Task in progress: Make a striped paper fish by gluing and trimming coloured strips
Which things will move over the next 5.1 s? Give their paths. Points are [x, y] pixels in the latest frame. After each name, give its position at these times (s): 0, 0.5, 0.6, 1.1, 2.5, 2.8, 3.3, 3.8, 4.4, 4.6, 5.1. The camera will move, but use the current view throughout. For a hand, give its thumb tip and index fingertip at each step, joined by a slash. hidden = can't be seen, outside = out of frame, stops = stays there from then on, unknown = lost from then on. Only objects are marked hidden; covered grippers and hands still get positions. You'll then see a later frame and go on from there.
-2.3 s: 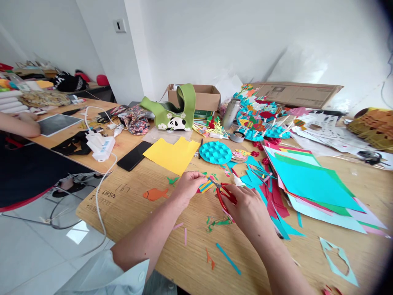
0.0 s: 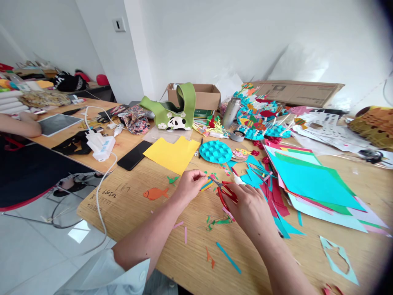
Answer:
red-handled scissors: [223, 190] [223, 190] [223, 190] [224, 191] [230, 190] [242, 187] [243, 187] [233, 190] [245, 187] [245, 187] [238, 192]
red paper fish with coloured stripes: [206, 184] [207, 183] [207, 183] [207, 182] [207, 177] [216, 180] [218, 181] [211, 175] [221, 184] [224, 184] [216, 193]
left hand: [210, 178]/[209, 181] [209, 178]/[209, 181] [209, 178]/[209, 181] [209, 178]/[209, 180] [210, 177]/[210, 177] [212, 181]/[220, 180] [217, 183]/[221, 183] [210, 177]/[216, 175] [218, 188]/[231, 185] [226, 198]/[234, 179] [223, 200]/[220, 196]
right hand: [224, 191]/[226, 191] [223, 191]/[225, 190] [224, 191]/[225, 190] [223, 192]/[225, 191] [221, 186]/[223, 191] [232, 181]/[228, 184] [231, 182]/[231, 183] [222, 187]/[224, 188] [232, 184]/[235, 183] [233, 184]/[238, 181] [223, 194]/[230, 188]

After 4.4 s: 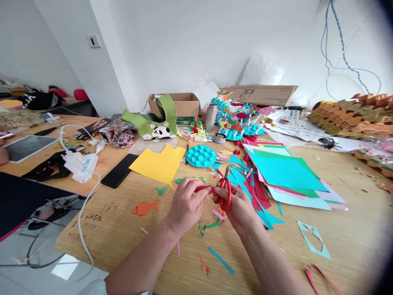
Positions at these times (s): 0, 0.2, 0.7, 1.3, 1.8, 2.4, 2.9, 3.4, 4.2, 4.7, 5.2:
red-handled scissors: [226, 188] [227, 188] [220, 194] [220, 195] [219, 196] [219, 195] [218, 195] [218, 200] [216, 211] stops
red paper fish with coloured stripes: [205, 189] [208, 188] [202, 199] [201, 194] [202, 195] [202, 195] [202, 196] [191, 185] stops
left hand: [203, 193]/[214, 189] [211, 202]/[216, 183] [208, 205]/[206, 201] [207, 200]/[208, 196] [206, 201]/[208, 199] [207, 202]/[207, 198] [208, 202]/[208, 199] [197, 189]/[195, 188] stops
right hand: [214, 188]/[218, 186] [215, 188]/[221, 183] [207, 199]/[214, 192] [207, 201]/[212, 192] [207, 202]/[212, 193] [207, 202]/[211, 193] [207, 202]/[211, 193] [206, 202]/[211, 204] [204, 210]/[212, 218] stops

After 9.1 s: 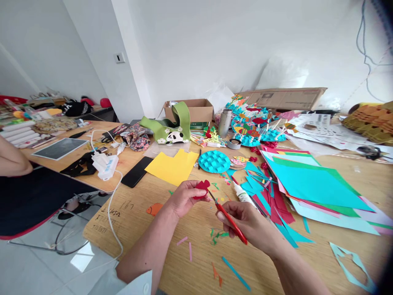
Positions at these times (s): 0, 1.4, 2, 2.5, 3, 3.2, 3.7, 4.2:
red-handled scissors: [228, 217] [230, 220] [231, 221] [231, 221] [223, 215] [219, 212] stops
red paper fish with coloured stripes: [202, 188] [202, 189] [203, 189] [203, 190] [197, 183] [193, 180] [199, 184] [202, 189]
left hand: [207, 193]/[206, 193] [208, 194]/[207, 194] [209, 195]/[208, 195] [208, 195]/[207, 195] [203, 186]/[200, 184] [199, 181]/[196, 181] [206, 188]/[203, 187] [210, 193]/[207, 193]
right hand: [213, 217]/[221, 223] [216, 218]/[226, 227] [217, 217]/[225, 228] [216, 217]/[228, 227] [215, 212]/[223, 219] [219, 212]/[220, 214] [220, 213]/[218, 209] [220, 213]/[219, 208]

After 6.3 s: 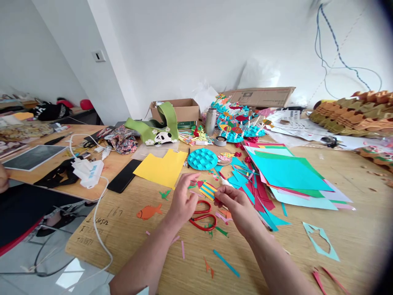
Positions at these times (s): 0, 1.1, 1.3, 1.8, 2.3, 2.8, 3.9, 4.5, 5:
red-handled scissors: [200, 215] [200, 215] [200, 215] [200, 215] [200, 215] [200, 215] [204, 197] [207, 199] [208, 198]
red paper fish with coloured stripes: [208, 190] [205, 196] [204, 196] [204, 194] [206, 199] [198, 189] [174, 176] [185, 181] [186, 181]
left hand: [194, 193]/[201, 176] [206, 193]/[204, 194] [204, 191]/[203, 193] [194, 180]/[200, 190] [205, 200]/[205, 199] [202, 194]/[200, 193] [181, 176]/[177, 174] [192, 182]/[188, 179] [194, 182]/[189, 181]
right hand: [213, 192]/[215, 198] [210, 194]/[211, 200] [211, 194]/[211, 200] [209, 194]/[210, 199] [210, 195]/[211, 199] [209, 197]/[210, 199] [205, 200]/[203, 196] [204, 201]/[208, 200] [206, 198]/[211, 200]

